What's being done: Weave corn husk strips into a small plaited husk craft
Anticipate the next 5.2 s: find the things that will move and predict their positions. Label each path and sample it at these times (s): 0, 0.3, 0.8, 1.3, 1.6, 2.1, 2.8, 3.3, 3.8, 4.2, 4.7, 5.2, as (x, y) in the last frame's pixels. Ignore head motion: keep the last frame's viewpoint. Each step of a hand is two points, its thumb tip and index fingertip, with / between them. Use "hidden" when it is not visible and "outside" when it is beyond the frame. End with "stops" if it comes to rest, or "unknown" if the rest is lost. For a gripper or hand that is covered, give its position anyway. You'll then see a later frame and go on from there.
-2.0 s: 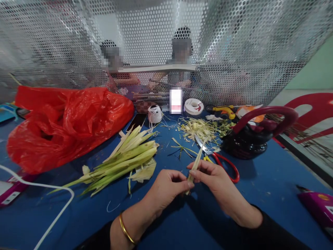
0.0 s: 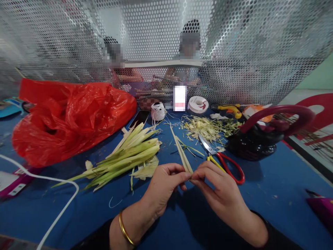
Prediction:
pale corn husk strip: (184, 159) (187, 159) (188, 159) (188, 158) (187, 159) (186, 159) (188, 157) (193, 156) (189, 157) stops
left hand: (193, 173)/(189, 178) (193, 173)/(192, 177) (193, 176)/(196, 178) (195, 174)/(192, 177) (193, 174)/(191, 176) (193, 173)/(189, 173) (193, 175)/(192, 172) (197, 177)/(192, 173) (194, 174)/(191, 171) (192, 176)/(191, 172) (196, 172)/(188, 177) (194, 174)/(193, 177)
right hand: (194, 177)/(194, 183) (195, 176)/(195, 183) (194, 175)/(198, 178) (194, 175)/(202, 179) (197, 176)/(193, 181) (196, 176)/(191, 176) (196, 174)/(194, 179) (198, 172)/(200, 175) (197, 173)/(194, 177) (197, 174)/(190, 176) (194, 177)/(190, 181) (196, 173)/(195, 178)

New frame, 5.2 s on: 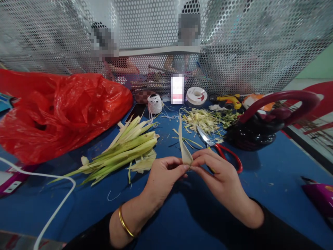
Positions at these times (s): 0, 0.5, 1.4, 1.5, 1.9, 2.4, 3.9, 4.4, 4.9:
pale corn husk strip: (185, 151) (192, 151) (180, 151) (181, 151) (183, 151) stops
left hand: (192, 166)/(190, 169) (196, 172)/(194, 169) (188, 167)/(184, 165) (188, 167)/(185, 165) (191, 166)/(188, 166) (194, 167)/(192, 166) (191, 166)/(191, 167) stops
right hand: (193, 165)/(192, 170) (192, 164)/(198, 162) (191, 167)/(187, 168) (192, 167)/(189, 170) (194, 164)/(193, 168) (195, 164)/(197, 159) (194, 163)/(196, 162) (195, 163)/(196, 163) (195, 164)/(193, 168)

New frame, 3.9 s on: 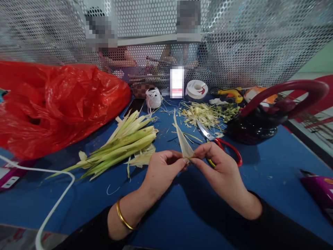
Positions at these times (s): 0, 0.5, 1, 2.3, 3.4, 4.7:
pale corn husk strip: (185, 146) (182, 147) (182, 147) (183, 146) (187, 146) (196, 151)
right hand: (194, 157)/(195, 156) (194, 157)/(195, 157) (194, 158)/(192, 162) (195, 157)/(192, 161) (193, 158)/(191, 161) (189, 159)/(190, 158)

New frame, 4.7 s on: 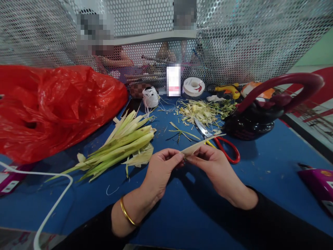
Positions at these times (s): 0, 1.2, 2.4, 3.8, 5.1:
pale corn husk strip: (193, 149) (178, 141) (171, 137) (171, 148) (170, 150)
red and yellow handled scissors: (212, 138) (210, 138) (203, 164) (206, 167) (190, 171)
left hand: (186, 154)/(183, 157) (173, 146)/(173, 147) (172, 143)/(167, 143) (176, 147)/(170, 146) (172, 149)/(171, 145)
right hand: (185, 157)/(186, 156) (218, 150)/(214, 134) (201, 186)/(194, 156) (202, 177)/(196, 159) (199, 122)/(198, 126)

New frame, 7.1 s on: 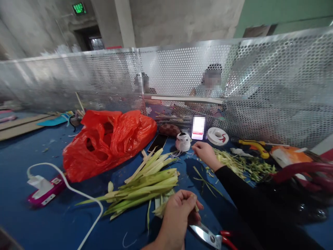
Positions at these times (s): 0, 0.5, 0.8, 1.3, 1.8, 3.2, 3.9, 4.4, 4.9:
pale corn husk strip: (196, 206) (196, 206) (188, 195) (178, 182) (171, 173) (150, 161) (146, 160) (167, 169) (186, 189)
spool of white string: (183, 142) (190, 149) (194, 141) (210, 138) (215, 144) (212, 146) (212, 142) (201, 137) hidden
left hand: (198, 191)/(195, 201) (201, 192)/(196, 200) (193, 184)/(188, 190) (181, 173)/(178, 175) (172, 166)/(172, 169) (152, 156)/(150, 156) (146, 156)/(145, 156) (168, 163)/(168, 163) (188, 179)/(188, 183)
right hand: (190, 149)/(190, 146) (189, 148)/(196, 135) (192, 139)/(196, 134) (215, 131)/(210, 128) (222, 135)/(217, 131) (208, 146)/(212, 137) (214, 136)/(210, 136) (205, 128)/(205, 130) unknown

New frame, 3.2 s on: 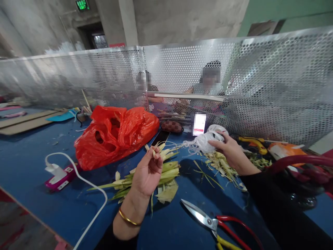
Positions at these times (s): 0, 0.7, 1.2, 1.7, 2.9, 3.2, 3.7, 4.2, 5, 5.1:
pale corn husk strip: (154, 152) (150, 151) (169, 159) (186, 177) (188, 180) (185, 175) (188, 180) (181, 172) (175, 168) (172, 165)
spool of white string: (211, 140) (211, 137) (201, 132) hidden (181, 135) (183, 137) (188, 144) stops
left hand: (155, 148)/(154, 148) (149, 148)/(149, 147) (170, 155)/(170, 155) (188, 169)/(187, 173) (188, 172)/(189, 175) (184, 168)/(185, 169) (188, 176)/(191, 176) (178, 168)/(181, 166) (172, 163)/(173, 162) (170, 162)/(172, 160)
right hand: (208, 140)/(211, 132) (214, 131)/(210, 132) (205, 124)/(205, 126) unknown

